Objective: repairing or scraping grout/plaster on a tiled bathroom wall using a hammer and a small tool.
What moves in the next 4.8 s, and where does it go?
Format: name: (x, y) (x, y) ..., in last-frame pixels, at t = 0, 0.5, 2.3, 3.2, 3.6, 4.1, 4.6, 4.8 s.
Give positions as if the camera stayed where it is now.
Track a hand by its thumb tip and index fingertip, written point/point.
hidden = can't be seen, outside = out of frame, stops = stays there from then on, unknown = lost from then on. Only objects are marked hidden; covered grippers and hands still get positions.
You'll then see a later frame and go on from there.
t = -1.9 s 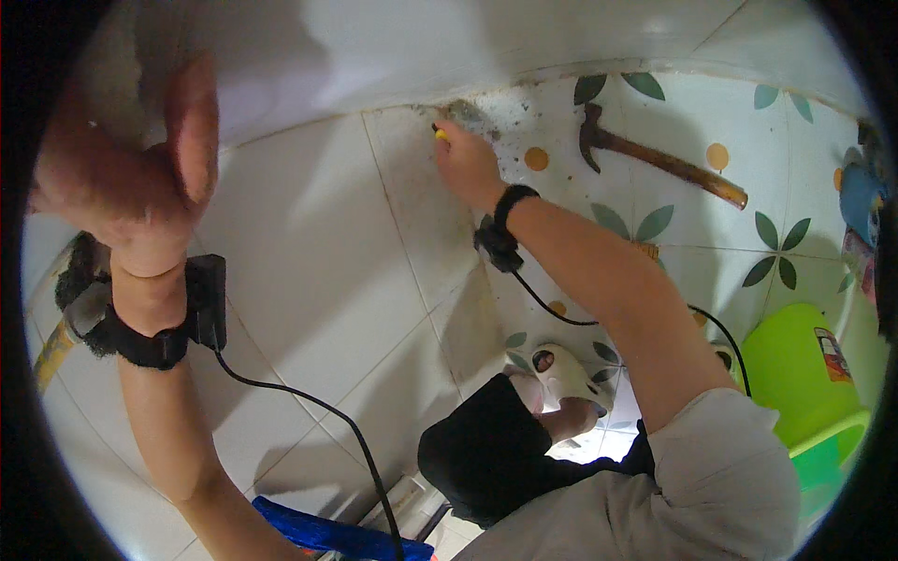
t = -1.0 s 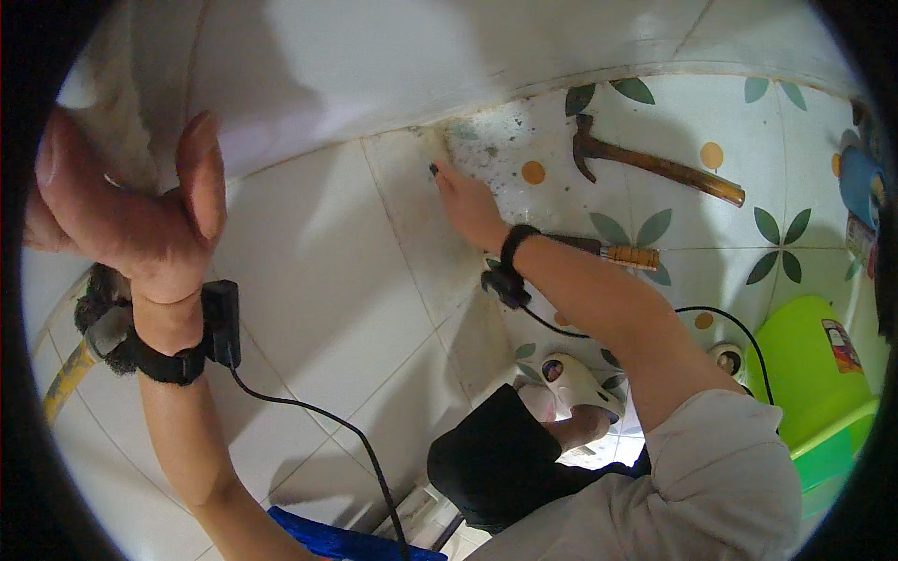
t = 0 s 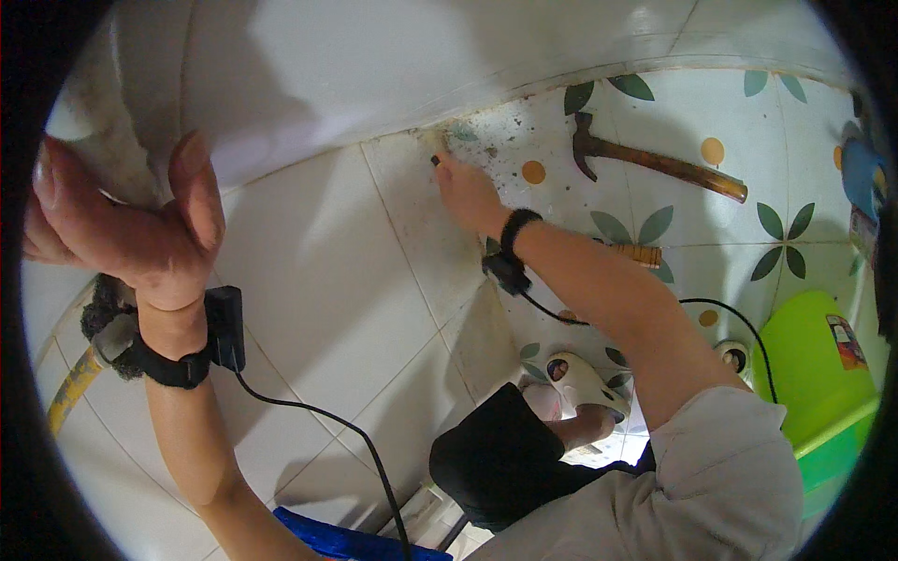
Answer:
right hand: (438, 174)/(438, 167) (436, 172)/(442, 175) (438, 168)/(446, 178) (430, 161)/(439, 170) (432, 152)/(443, 164) (431, 166)/(440, 180) (424, 164)/(434, 175) (425, 173)/(434, 185)

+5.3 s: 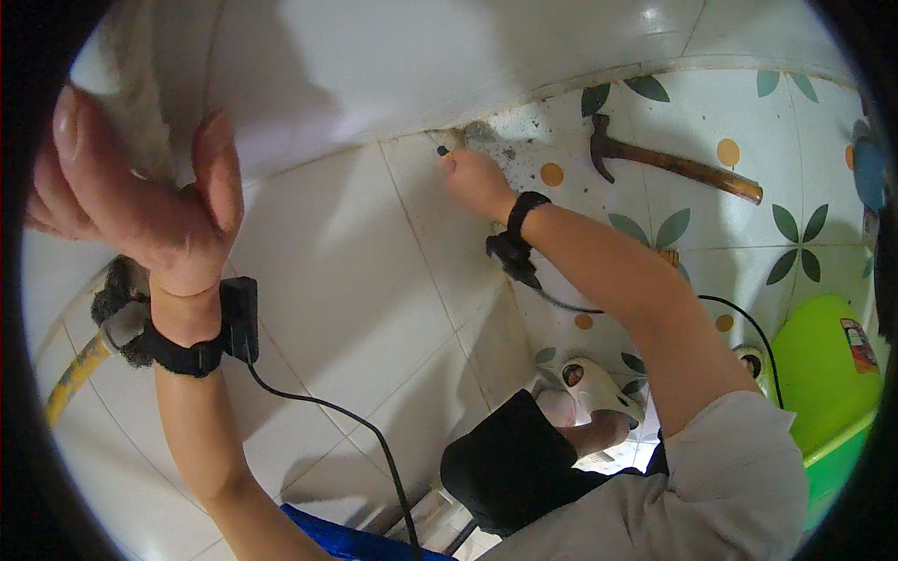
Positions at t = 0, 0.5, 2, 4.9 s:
small yellow-handled scraper tool: (446, 156) (438, 161) (427, 171) (431, 157)
right hand: (443, 156)/(453, 168) (437, 162)/(447, 172) (426, 175)/(436, 184) (430, 167)/(440, 161)

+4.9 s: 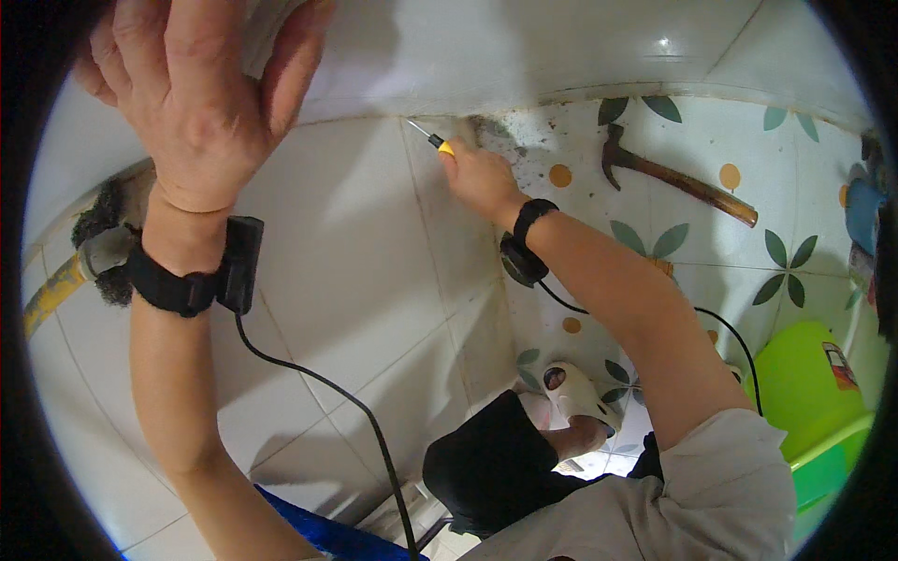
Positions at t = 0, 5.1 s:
small yellow-handled scraper tool: (443, 147) (730, 97)
right hand: (442, 156)/(451, 153) (735, 104)/(742, 106)

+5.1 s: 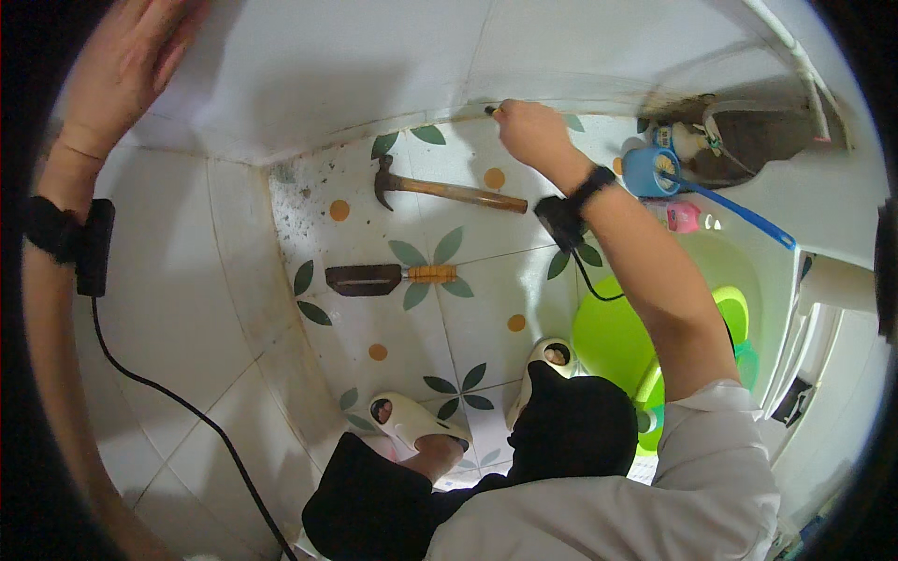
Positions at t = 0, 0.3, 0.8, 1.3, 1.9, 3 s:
small yellow-handled scraper tool: (495, 112) (503, 119) (632, 113) (583, 115) (592, 115) (543, 133)
left hand: (196, 14)/outside (179, 14)/outside (167, 8)/outside unknown
right hand: (499, 116)/(508, 118) (505, 127)/(514, 130) (631, 120)/(639, 121) (587, 124)/(594, 128) (588, 116)/(576, 123) (536, 134)/(528, 146)

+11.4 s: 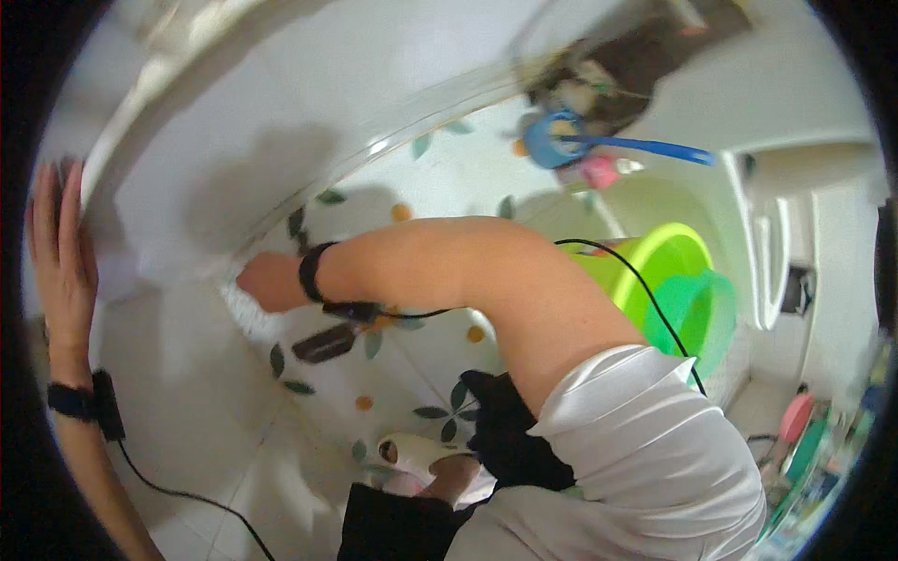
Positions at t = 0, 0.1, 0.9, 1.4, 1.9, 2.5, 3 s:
left hand: (66, 223)/(74, 169) (71, 220)/(80, 168) (81, 208)/(94, 160) (75, 223)/(92, 170) (79, 236)/(87, 177) (77, 225)/(84, 158) (100, 246)/(107, 175)
right hand: (266, 299)/(262, 293) (278, 287)/(276, 283) (789, 232)/(786, 232) (801, 213)/(801, 213) (645, 214)/(647, 199) (420, 272)/(409, 260) (577, 516)/(547, 499)

